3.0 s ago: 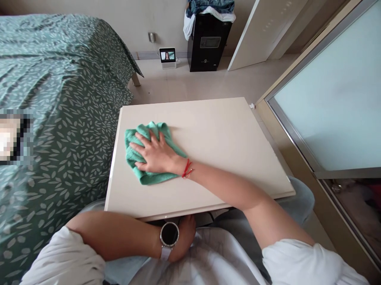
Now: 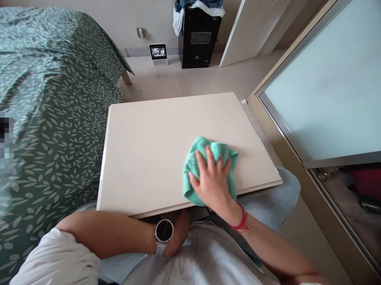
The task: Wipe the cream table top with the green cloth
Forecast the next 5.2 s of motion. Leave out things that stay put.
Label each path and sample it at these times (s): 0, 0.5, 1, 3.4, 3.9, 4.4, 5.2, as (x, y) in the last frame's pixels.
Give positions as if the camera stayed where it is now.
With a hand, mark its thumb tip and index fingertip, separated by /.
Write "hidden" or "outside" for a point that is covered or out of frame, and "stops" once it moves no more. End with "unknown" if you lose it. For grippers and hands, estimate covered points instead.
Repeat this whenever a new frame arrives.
green cloth: (210, 169) (134, 183) (220, 177) (118, 187) (120, 142) (184, 105) (256, 159)
right hand: (187, 171)/(193, 152) (111, 204)/(111, 180) (204, 184)/(200, 164) (112, 200)/(91, 204) (104, 156)/(94, 143) (171, 106)/(170, 95) (241, 152)/(243, 135)

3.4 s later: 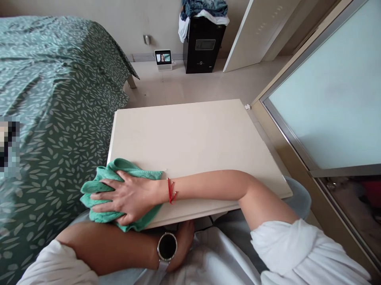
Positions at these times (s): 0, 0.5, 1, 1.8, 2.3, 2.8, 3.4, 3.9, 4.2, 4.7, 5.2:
green cloth: (121, 194) (124, 147) (189, 110) (263, 168) (221, 125) (118, 160) (172, 138) (250, 135) (244, 147) (147, 163) (134, 182)
right hand: (114, 207)/(93, 211) (108, 162)/(99, 148) (176, 111)/(175, 100) (248, 160)/(249, 143) (205, 122)/(210, 109) (96, 179)/(95, 157) (162, 145)/(153, 130) (236, 131)/(238, 119) (227, 141)/(232, 128) (130, 173)/(126, 152) (128, 199)/(110, 188)

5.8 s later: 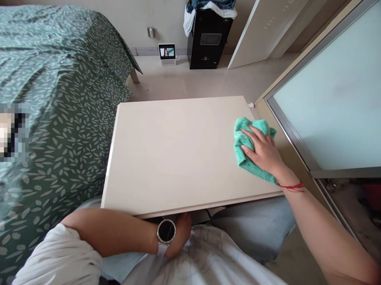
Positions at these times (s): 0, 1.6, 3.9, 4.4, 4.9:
green cloth: (255, 148) (211, 182) (125, 156) (118, 139) (180, 108)
right hand: (240, 145)/(237, 131) (194, 193)/(189, 170) (118, 177)/(100, 170) (95, 150)/(99, 137) (164, 107)/(164, 96)

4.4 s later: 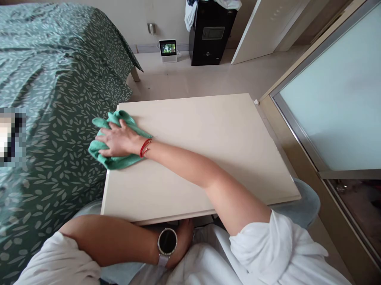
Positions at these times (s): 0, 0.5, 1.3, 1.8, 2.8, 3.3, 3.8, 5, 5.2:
green cloth: (118, 140) (181, 107) (263, 151) (253, 131) (121, 176) (193, 125) (261, 141) (126, 182) (153, 169)
right hand: (94, 153)/(98, 139) (165, 107)/(165, 95) (249, 144)/(252, 130) (236, 125)/(242, 113) (115, 189)/(94, 185) (181, 133)/(174, 116) (245, 134)/(250, 120) (116, 197)/(99, 188) (143, 181)/(128, 167)

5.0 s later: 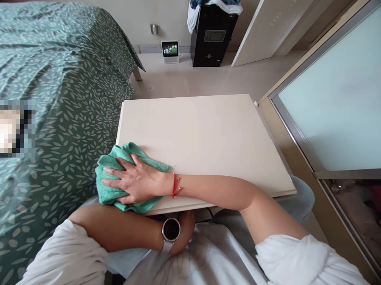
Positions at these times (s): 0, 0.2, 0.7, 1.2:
green cloth: (130, 177) (157, 165) (248, 142) (263, 157)
right hand: (121, 190)/(104, 181) (147, 175)/(132, 162) (233, 140)/(230, 126) (245, 150)/(248, 137)

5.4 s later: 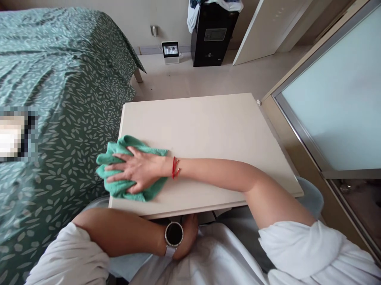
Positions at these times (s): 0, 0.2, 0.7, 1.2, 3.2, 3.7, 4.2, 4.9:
green cloth: (132, 168) (132, 186) (134, 125) (216, 105) (135, 170) (133, 161) (202, 122) (275, 161)
right hand: (129, 180)/(108, 182) (132, 196)/(107, 203) (122, 134)/(115, 122) (202, 102)/(204, 91) (126, 184)/(110, 171) (120, 175)/(108, 158) (187, 125)/(186, 110) (261, 152)/(265, 137)

